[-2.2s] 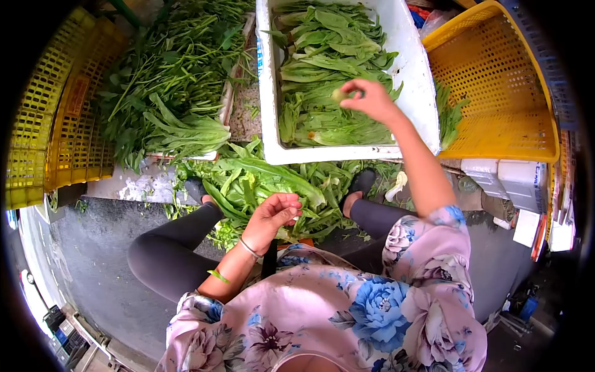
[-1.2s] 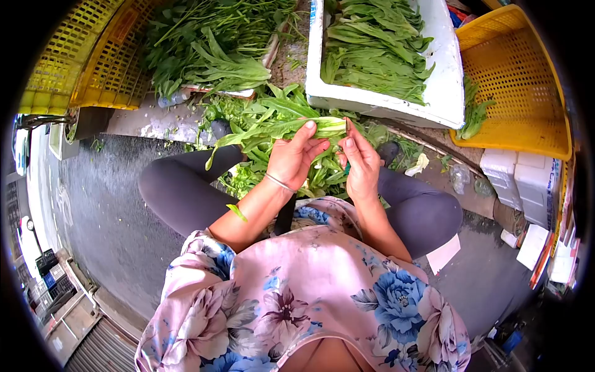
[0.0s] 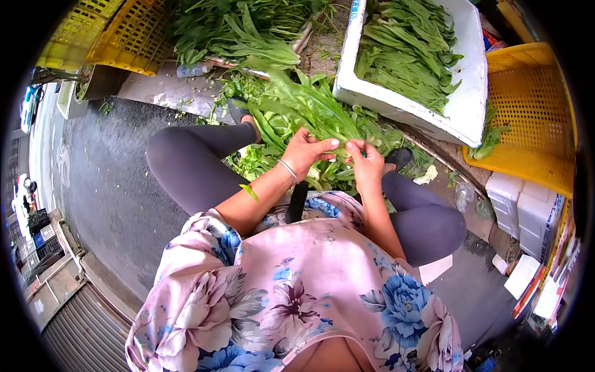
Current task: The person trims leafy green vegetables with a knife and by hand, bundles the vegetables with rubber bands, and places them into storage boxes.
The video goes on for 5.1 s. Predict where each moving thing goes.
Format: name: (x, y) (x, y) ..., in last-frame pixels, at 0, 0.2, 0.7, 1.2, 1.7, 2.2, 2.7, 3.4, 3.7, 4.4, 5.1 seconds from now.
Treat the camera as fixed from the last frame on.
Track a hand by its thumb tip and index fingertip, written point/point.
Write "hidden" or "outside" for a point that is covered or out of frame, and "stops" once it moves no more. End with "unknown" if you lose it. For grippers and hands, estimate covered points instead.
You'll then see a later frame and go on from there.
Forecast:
small knife with green handle: (363, 153) (366, 150) (362, 155) (348, 158) (342, 155) (354, 156) (338, 157) (343, 157) (416, 75) (440, 79) (464, 87)
slender loose-leaved lettuce head: (311, 113) (311, 113) (302, 117) (300, 121) (305, 121) (297, 130) (292, 121) (261, 50) (263, 52) stops
leafy lettuce head: hidden hidden hidden hidden hidden hidden hidden hidden (393, 78) (408, 65) hidden
left hand: (334, 140)/(322, 133) (336, 140)/(322, 134) (324, 146)/(306, 139) (318, 152)/(318, 127) (320, 153)/(320, 133) (325, 154)/(324, 139) (321, 148)/(314, 144) (287, 54)/(287, 58) (270, 41)/(268, 49) (318, 68)/(315, 72) (306, 68)/(304, 68)
right hand: (350, 142)/(348, 141) (355, 141)/(352, 141) (352, 153)/(354, 149) (330, 157)/(332, 152) (327, 155)/(326, 153) (346, 147)/(344, 149) (323, 154)/(324, 153) (335, 160)/(343, 152) (403, 68)/(404, 65) (425, 72)/(424, 67) (473, 86)/(472, 80)

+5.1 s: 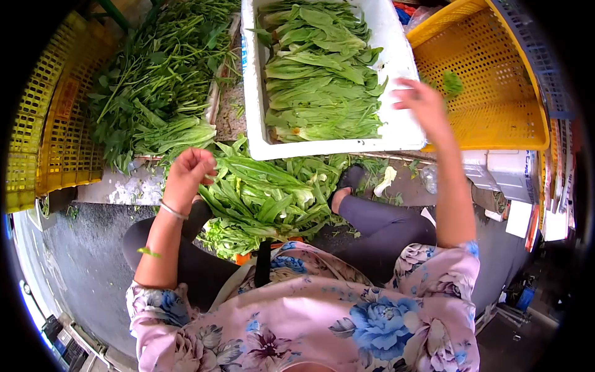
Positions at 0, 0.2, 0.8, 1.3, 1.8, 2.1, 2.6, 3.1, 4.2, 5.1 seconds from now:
small knife with green handle: (383, 115) (392, 115) (421, 116) (319, 221) (286, 197) (279, 203) (285, 201) (303, 208) (299, 202) (317, 188)
narrow pale-stemmed lettuce head: (321, 126) (320, 126) (330, 108) (260, 233) (237, 221) (236, 221) (237, 221) (248, 223) (254, 221) (228, 203)
left hand: (212, 162)/(212, 161) (219, 138)/(220, 138) (220, 143)/(222, 143) (265, 236)/(250, 190) (269, 210)/(260, 195) (267, 213)/(260, 200) (266, 215)/(259, 199) (270, 207)/(270, 195) (278, 222)/(267, 205) (217, 172)/(234, 167)
right hand: (397, 94)/(395, 84) (301, 127)/(296, 120) (391, 116)/(394, 99) (300, 228)/(295, 217) (281, 207)/(283, 190) (275, 209)/(276, 193) (287, 204)/(281, 204) (297, 198)/(292, 193) (288, 203)/(289, 204) (311, 194)/(316, 182)

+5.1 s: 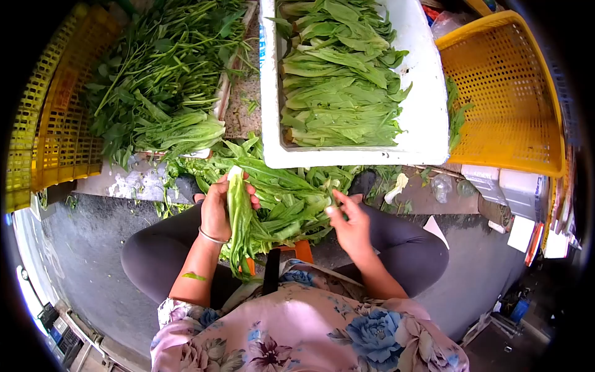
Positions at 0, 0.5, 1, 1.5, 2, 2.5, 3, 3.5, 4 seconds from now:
small knife with green handle: (335, 201) (362, 208) (398, 216) (443, 228) (359, 223) (296, 217) (321, 215) (314, 214) (334, 206)
narrow pale-stemmed lettuce head: (239, 216) (239, 210) (239, 216) (183, 211) (248, 238) (253, 234) (255, 232) (264, 229) (228, 188)
large long-leaved lettuce head: (339, 113) (333, 111) (368, 117) (342, 234) (264, 239) (267, 240) (268, 240) (271, 241) (275, 231)
left hand: (227, 180)/(247, 174) (254, 178)/(250, 171) (254, 184)/(249, 175) (197, 187)/(188, 175) (282, 241)/(271, 216) (278, 241)/(271, 214) (283, 240)/(280, 217) (287, 236)/(279, 212) (245, 192)/(235, 169)
right hand: (329, 207)/(333, 193) (309, 119)/(298, 110) (368, 102)/(363, 81) (420, 218)/(423, 190) (303, 228)/(301, 200) (299, 223)/(297, 199) (301, 216)/(304, 203) (296, 223)/(294, 198) (329, 200)/(320, 189)

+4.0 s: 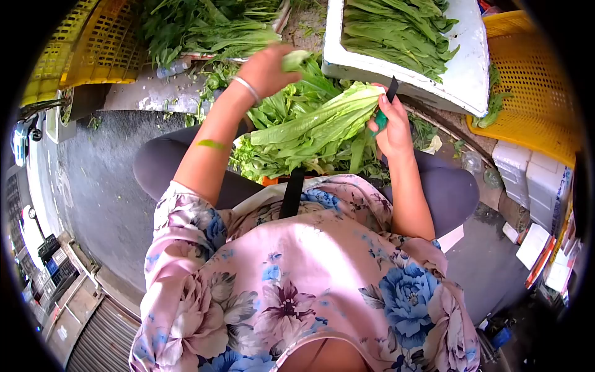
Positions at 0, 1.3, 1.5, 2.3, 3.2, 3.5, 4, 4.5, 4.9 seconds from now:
small knife with green handle: (386, 105) (371, 99) (364, 107) hidden (355, 91) (374, 94) hidden hidden hidden
large long-leaved lettuce head: (321, 123) (306, 132) (301, 133) (281, 95) (284, 115) (259, 115) (244, 111) (259, 108) (241, 102)
left hand: (300, 76)/(295, 56) (347, 121)/(340, 94) (341, 122)/(336, 93) (227, 50)/(247, 55) (301, 82)/(292, 72) (284, 93)/(284, 80) (201, 67)/(215, 55) (226, 57)/(243, 48) (192, 60)/(205, 50)
right hand: (383, 96)/(374, 87) (351, 99)/(353, 98) (349, 102)/(348, 99) (366, 100)/(368, 97) (354, 95)/(357, 88) (374, 103)/(377, 95) (339, 104)/(334, 104) (296, 160)/(283, 166) (313, 166)/(303, 158)

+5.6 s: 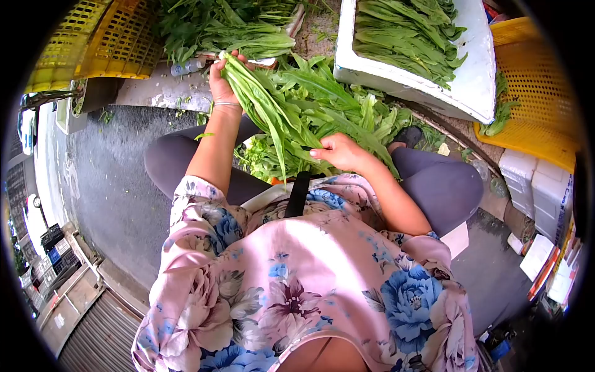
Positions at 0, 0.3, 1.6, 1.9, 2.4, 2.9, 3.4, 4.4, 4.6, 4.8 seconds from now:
small knife with green handle: hidden hidden (361, 129) (371, 103) hidden hidden hidden (370, 105) stops
slender loose-leaved lettuce head: (260, 42) (260, 42) (260, 42) (260, 42) (261, 41) (250, 40) (263, 38) (238, 79) (247, 84) (246, 82)
large long-leaved lettuce head: (263, 104) (259, 100) (240, 95) (233, 98) (232, 91) (233, 88) (236, 85) (228, 87) stops
left hand: (222, 61)/(236, 52) (230, 59)/(236, 52) (257, 90)/(262, 87) (251, 91)/(255, 90) (251, 86)/(258, 84) (239, 83)/(255, 80) (245, 82)/(258, 80) (217, 93)/(244, 76) (236, 90)/(249, 80) (234, 90)/(250, 77)
right hand: (311, 156)/(324, 159) (343, 151)/(352, 120) (376, 104)/(354, 99) (395, 89)/(363, 80) (264, 39)/(267, 32) (251, 55)/(257, 50) (276, 44)/(277, 33) (250, 91)/(254, 80) (255, 67)/(263, 50) (264, 59)/(267, 26)

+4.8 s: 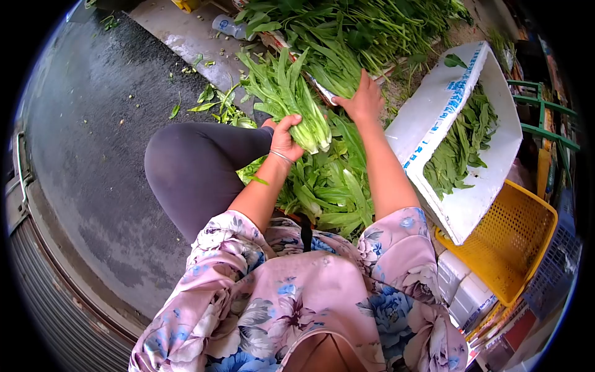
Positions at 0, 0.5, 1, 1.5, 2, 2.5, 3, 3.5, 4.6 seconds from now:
small knife with green handle: (401, 210) (401, 210) (401, 210) (401, 210) (401, 210) (400, 212) (401, 240) (427, 191) hidden
slender loose-leaved lettuce head: (299, 102) (296, 102) (300, 106) (328, 104) (340, 139) (337, 143) (353, 152) (359, 166) (321, 126)
large long-leaved lettuce head: (288, 104) (285, 104) (295, 109) (324, 109) (337, 142) (335, 147) (351, 157) (358, 170) (327, 135)
small bunch of trimmed lettuce: (338, 71) (342, 63) (312, 97) (336, 98) (350, 137) (350, 144) (367, 154) (373, 169) (333, 125)
left hand: (299, 116)/(317, 109) (295, 118)/(312, 105) (312, 124)/(325, 115) (347, 155)/(350, 136) (338, 155)/(356, 157) (338, 162)/(354, 165) (350, 186)/(355, 175) (354, 205)/(361, 184) (322, 142)/(339, 130)
right hand: (337, 97)/(365, 70) (349, 98)/(371, 77) (323, 140)/(340, 118) (330, 169)/(358, 140) (357, 182)/(378, 164) (409, 198)/(403, 200) (408, 220)/(402, 211) (414, 184)/(418, 170) (429, 199)/(431, 186)

